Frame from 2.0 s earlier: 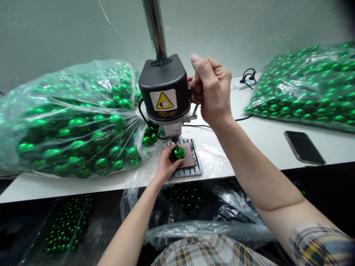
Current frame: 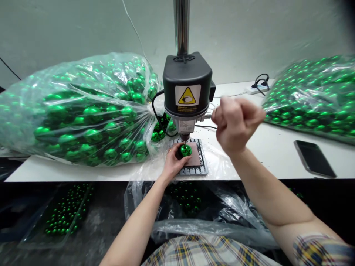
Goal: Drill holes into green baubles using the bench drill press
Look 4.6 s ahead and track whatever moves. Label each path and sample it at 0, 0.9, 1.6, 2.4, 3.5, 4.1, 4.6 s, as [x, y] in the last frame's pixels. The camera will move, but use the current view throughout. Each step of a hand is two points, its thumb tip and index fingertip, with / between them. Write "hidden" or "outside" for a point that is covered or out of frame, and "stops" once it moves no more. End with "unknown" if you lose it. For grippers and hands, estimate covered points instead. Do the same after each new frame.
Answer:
drill press feed lever: [212, 117] [213, 105] [214, 106] [214, 105] [214, 105] [213, 111] [213, 111]
shiny green bauble: hidden [160, 132] [171, 152] [181, 145] [186, 150] stops
left hand: [190, 156]/[184, 143] [164, 135]/[161, 129] [173, 154]/[174, 146] [184, 149]/[178, 140] [191, 156]/[185, 144] stops
right hand: [222, 86]/[227, 117] [223, 42]/[227, 83] [231, 38]/[227, 82] [232, 38]/[228, 82] [232, 43]/[230, 85] [225, 62]/[230, 98] [224, 66]/[230, 98]

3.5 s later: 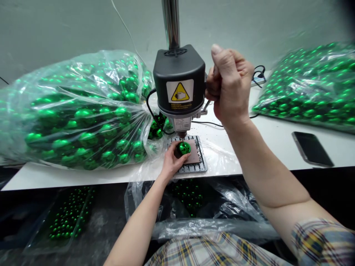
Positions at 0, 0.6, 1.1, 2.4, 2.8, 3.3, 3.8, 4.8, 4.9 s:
drill press feed lever: [209, 101] [208, 107] [208, 107] [209, 110] [208, 110] [209, 109] [209, 106] [208, 101] [209, 101]
shiny green bauble: [185, 148] [184, 149] [184, 148] [177, 146] [172, 147] [181, 147] [176, 147] [179, 144] [182, 145]
left hand: [190, 154]/[183, 142] [191, 154]/[183, 143] [191, 153]/[183, 141] [182, 149]/[175, 139] [173, 148]/[168, 139] [186, 151]/[179, 139] [178, 150]/[171, 140] [180, 146]/[174, 138] [183, 148]/[177, 139]
right hand: [224, 32]/[224, 79] [218, 54]/[226, 93] [217, 58]/[226, 93] [211, 72]/[222, 105] [212, 67]/[223, 102] [215, 64]/[224, 101] [212, 48]/[221, 89] [211, 23]/[219, 69] [211, 24]/[219, 69]

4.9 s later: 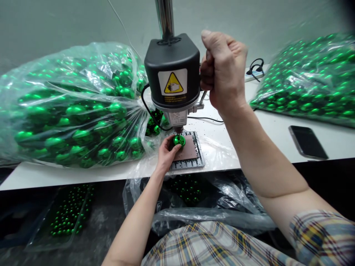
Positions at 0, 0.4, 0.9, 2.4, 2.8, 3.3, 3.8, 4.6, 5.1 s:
drill press feed lever: [205, 94] [204, 94] [204, 104] hidden [201, 97] [202, 95] [202, 96] [204, 96] [203, 107]
shiny green bauble: [179, 141] [182, 145] [182, 145] [181, 145] [186, 210] hidden hidden hidden hidden
shiny green bauble: hidden hidden hidden hidden hidden [152, 126] [158, 141] [179, 144] [179, 145]
left hand: [180, 144]/[174, 135] [186, 150]/[180, 138] [188, 150]/[179, 139] [188, 150]/[177, 140] [167, 145]/[168, 144] [160, 131]/[155, 123] [157, 139]/[161, 137] [186, 149]/[178, 139] [187, 150]/[178, 138]
right hand: [205, 6]/[214, 59] [210, 7]/[213, 58] [207, 61]/[218, 100] unknown

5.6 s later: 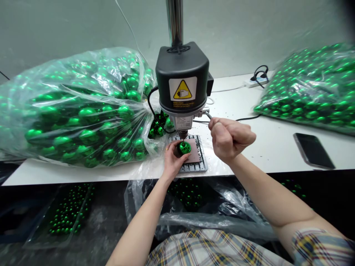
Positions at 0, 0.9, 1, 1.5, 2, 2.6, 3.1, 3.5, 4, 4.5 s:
drill press feed lever: [210, 107] [209, 99] [210, 100] [211, 100] [211, 100] [211, 99] [212, 99] [211, 102] [211, 113] [210, 118]
shiny green bauble: [185, 148] [185, 205] hidden hidden hidden hidden hidden hidden hidden hidden
shiny green bauble: hidden [155, 126] [155, 126] [158, 134] [175, 142] [182, 145] [185, 147] stops
left hand: [190, 153]/[182, 141] [161, 139]/[165, 136] [161, 134]/[163, 129] [163, 136]/[156, 128] [177, 146]/[170, 137] [185, 151]/[180, 141] [189, 153]/[183, 143] stops

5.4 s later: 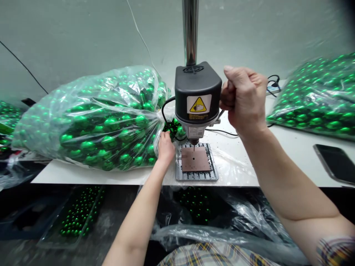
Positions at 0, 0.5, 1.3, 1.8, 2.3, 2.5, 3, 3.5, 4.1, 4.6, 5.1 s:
drill press feed lever: [222, 112] [223, 111] [224, 111] [225, 112] [226, 112] [225, 112] [223, 122] [223, 127] [225, 114] stops
shiny green bauble: hidden [173, 145] [190, 156] [191, 156] [192, 156] [194, 155] [195, 155] [195, 155] [194, 157] hidden hidden
left hand: [172, 140]/[174, 135] [177, 148]/[171, 138] [194, 162]/[191, 148] [197, 160]/[192, 147] [199, 160]/[192, 149] [200, 160]/[193, 147] [200, 160]/[192, 147] [200, 161]/[192, 147] [198, 161]/[191, 149] [174, 151]/[179, 148] [173, 143]/[171, 136]
right hand: [224, 65]/[236, 91] [226, 63]/[234, 89] [235, 57]/[234, 88] [229, 59]/[237, 88] [230, 58]/[241, 89] [236, 52]/[240, 88] [233, 101]/[240, 129] [226, 137]/[239, 153] [231, 59]/[236, 96] [231, 58]/[237, 92] [231, 59]/[238, 92]

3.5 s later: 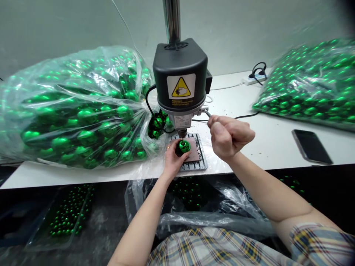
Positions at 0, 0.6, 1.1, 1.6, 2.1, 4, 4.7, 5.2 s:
drill press feed lever: [209, 115] [210, 100] [208, 100] [210, 99] [210, 99] [216, 97] stops
shiny green bauble: hidden hidden hidden [156, 130] [172, 149] [225, 155] [174, 147] [181, 147]
left hand: [189, 152]/[181, 139] [187, 152]/[179, 141] [162, 144]/[167, 140] [161, 136]/[159, 129] [173, 149]/[169, 145] [223, 166]/[232, 160] [177, 149]/[170, 141] [187, 152]/[181, 140]
right hand: [212, 126]/[225, 142] [216, 30]/[222, 79] [217, 29]/[224, 75] [216, 29]/[225, 75] [229, 19]/[223, 75] [238, 8]/[226, 73] [237, 12]/[227, 72] [228, 17]/[227, 72]

